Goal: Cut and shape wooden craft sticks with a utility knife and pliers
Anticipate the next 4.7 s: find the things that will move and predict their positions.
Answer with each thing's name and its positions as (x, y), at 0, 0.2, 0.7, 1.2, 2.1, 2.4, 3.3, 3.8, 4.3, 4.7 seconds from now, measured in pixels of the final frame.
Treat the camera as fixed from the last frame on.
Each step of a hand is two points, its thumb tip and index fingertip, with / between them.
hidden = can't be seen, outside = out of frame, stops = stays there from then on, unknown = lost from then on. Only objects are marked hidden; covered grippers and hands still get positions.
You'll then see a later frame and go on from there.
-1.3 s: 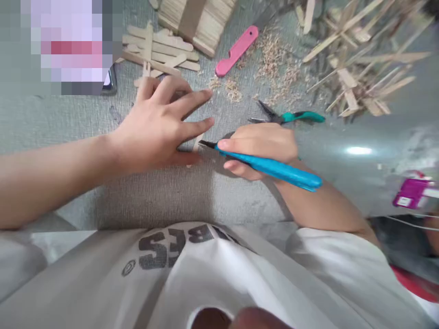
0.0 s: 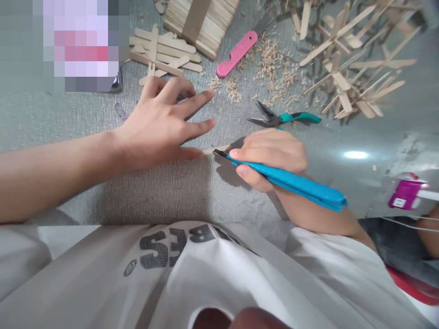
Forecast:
blue utility knife: (280, 178) (263, 169) (261, 168) (265, 163) (265, 165) (264, 163) (267, 150) (266, 151) (267, 158) (264, 164)
wooden craft stick: (215, 150) (205, 139) (201, 140) (199, 139) (205, 132) (201, 134) stops
left hand: (199, 149)/(206, 124) (198, 153)/(216, 124) (201, 152)/(209, 125) (199, 154)/(213, 124) (199, 135)/(191, 137) (199, 122)/(191, 126) (196, 185)/(224, 139) (197, 185)/(226, 136) (196, 182)/(222, 139) (193, 182)/(221, 140)
right hand: (235, 167)/(228, 159) (226, 163)/(220, 152) (227, 162)/(220, 153) (227, 161)/(220, 142) (225, 167)/(219, 152) (224, 163)/(220, 147) (226, 146)/(219, 131) (223, 146)/(220, 133) (223, 145)/(221, 137) (221, 149)/(216, 137)

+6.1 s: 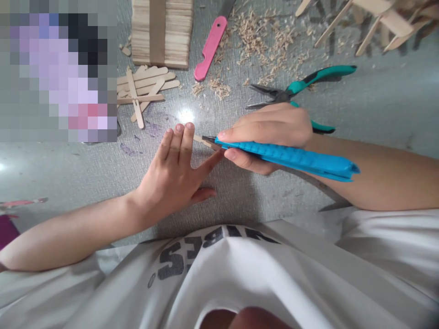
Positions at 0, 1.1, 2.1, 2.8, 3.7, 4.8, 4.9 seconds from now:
blue utility knife: (281, 155) (272, 167) (284, 159) (282, 165) (282, 154) (277, 163) (277, 163)
left hand: (211, 192)/(225, 145) (211, 188)/(216, 141) (212, 190)/(222, 142) (213, 188)/(218, 141) stops

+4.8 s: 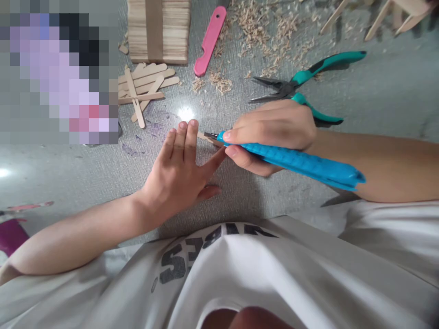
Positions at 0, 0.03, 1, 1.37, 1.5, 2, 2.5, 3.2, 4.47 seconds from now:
blue utility knife: (285, 158) (284, 158) (291, 163) (295, 158) (292, 156) (286, 157) (285, 160) (281, 163) hidden
left hand: (218, 186)/(220, 138) (218, 186)/(220, 138) (213, 187)/(223, 142) (216, 188)/(221, 141) (216, 188)/(219, 141) (216, 187)/(219, 141) (215, 185)/(220, 140) (216, 186)/(214, 145) (215, 175)/(202, 122)

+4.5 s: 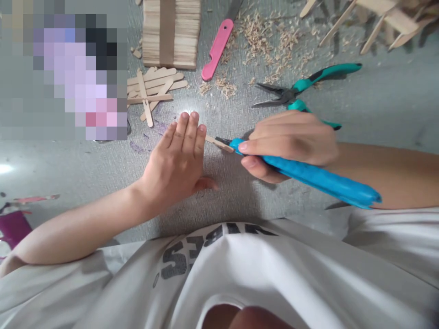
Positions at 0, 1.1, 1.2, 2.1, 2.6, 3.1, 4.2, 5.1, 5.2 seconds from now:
blue utility knife: hidden (291, 166) (292, 166) (285, 167) (288, 167) hidden (296, 153) (270, 135) (254, 138)
wooden craft stick: (210, 139) (209, 139) (210, 139) (209, 138) (212, 141) (212, 142) (213, 141) (211, 151) (213, 156)
left hand: (217, 175)/(207, 123) (217, 175)/(210, 124) (217, 175)/(209, 124) (220, 176)/(207, 126) (216, 177)/(209, 133) (216, 178)/(208, 132) (220, 180)/(212, 130) (201, 145)/(197, 149) (204, 150)/(200, 156)

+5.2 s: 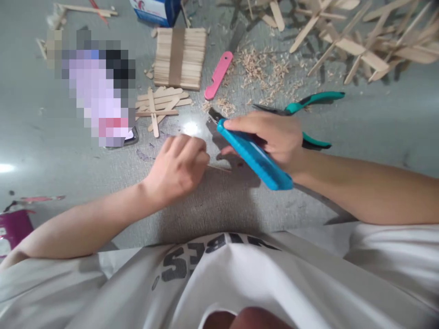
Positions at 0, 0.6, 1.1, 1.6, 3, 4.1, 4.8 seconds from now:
blue utility knife: (250, 153) (210, 149) stops
wooden craft stick: (213, 166) (235, 193) (211, 164) (189, 147) (184, 131) (182, 128) (181, 135)
teal-handled needle-nose pliers: (289, 111) (289, 111) (287, 120) (303, 104) (225, 133) (226, 132) (226, 142)
left hand: (204, 160)/(201, 166) (217, 194)/(223, 192) (202, 171)/(197, 173) (185, 156)/(181, 159) (182, 142)/(183, 147) (185, 133)/(182, 141) (190, 141)/(183, 153)
right hand: (223, 152)/(221, 129) (227, 139)/(199, 130) (274, 137)/(284, 89) (297, 121)/(300, 95) (223, 140)/(219, 127) (220, 143)/(217, 127) (227, 148)/(224, 148)

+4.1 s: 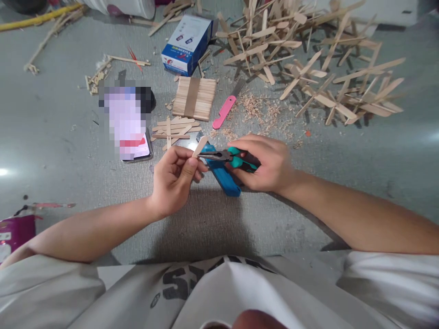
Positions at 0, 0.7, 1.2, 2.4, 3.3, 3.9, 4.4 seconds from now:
teal-handled needle-nose pliers: (232, 157) (231, 165) (233, 165) (234, 157) (233, 172) (232, 159) (232, 156)
left hand: (201, 156)/(195, 162) (204, 162)/(195, 171) (205, 160)/(194, 170) (207, 161)/(194, 168) (201, 157)/(189, 161) (207, 158)/(197, 160) (206, 156)/(196, 161)
right hand: (226, 165)/(224, 152) (232, 170)/(229, 170) (236, 172)/(231, 173) (239, 158)/(237, 151) (233, 189)/(238, 188) (234, 164)/(229, 154) (233, 162)/(228, 152)

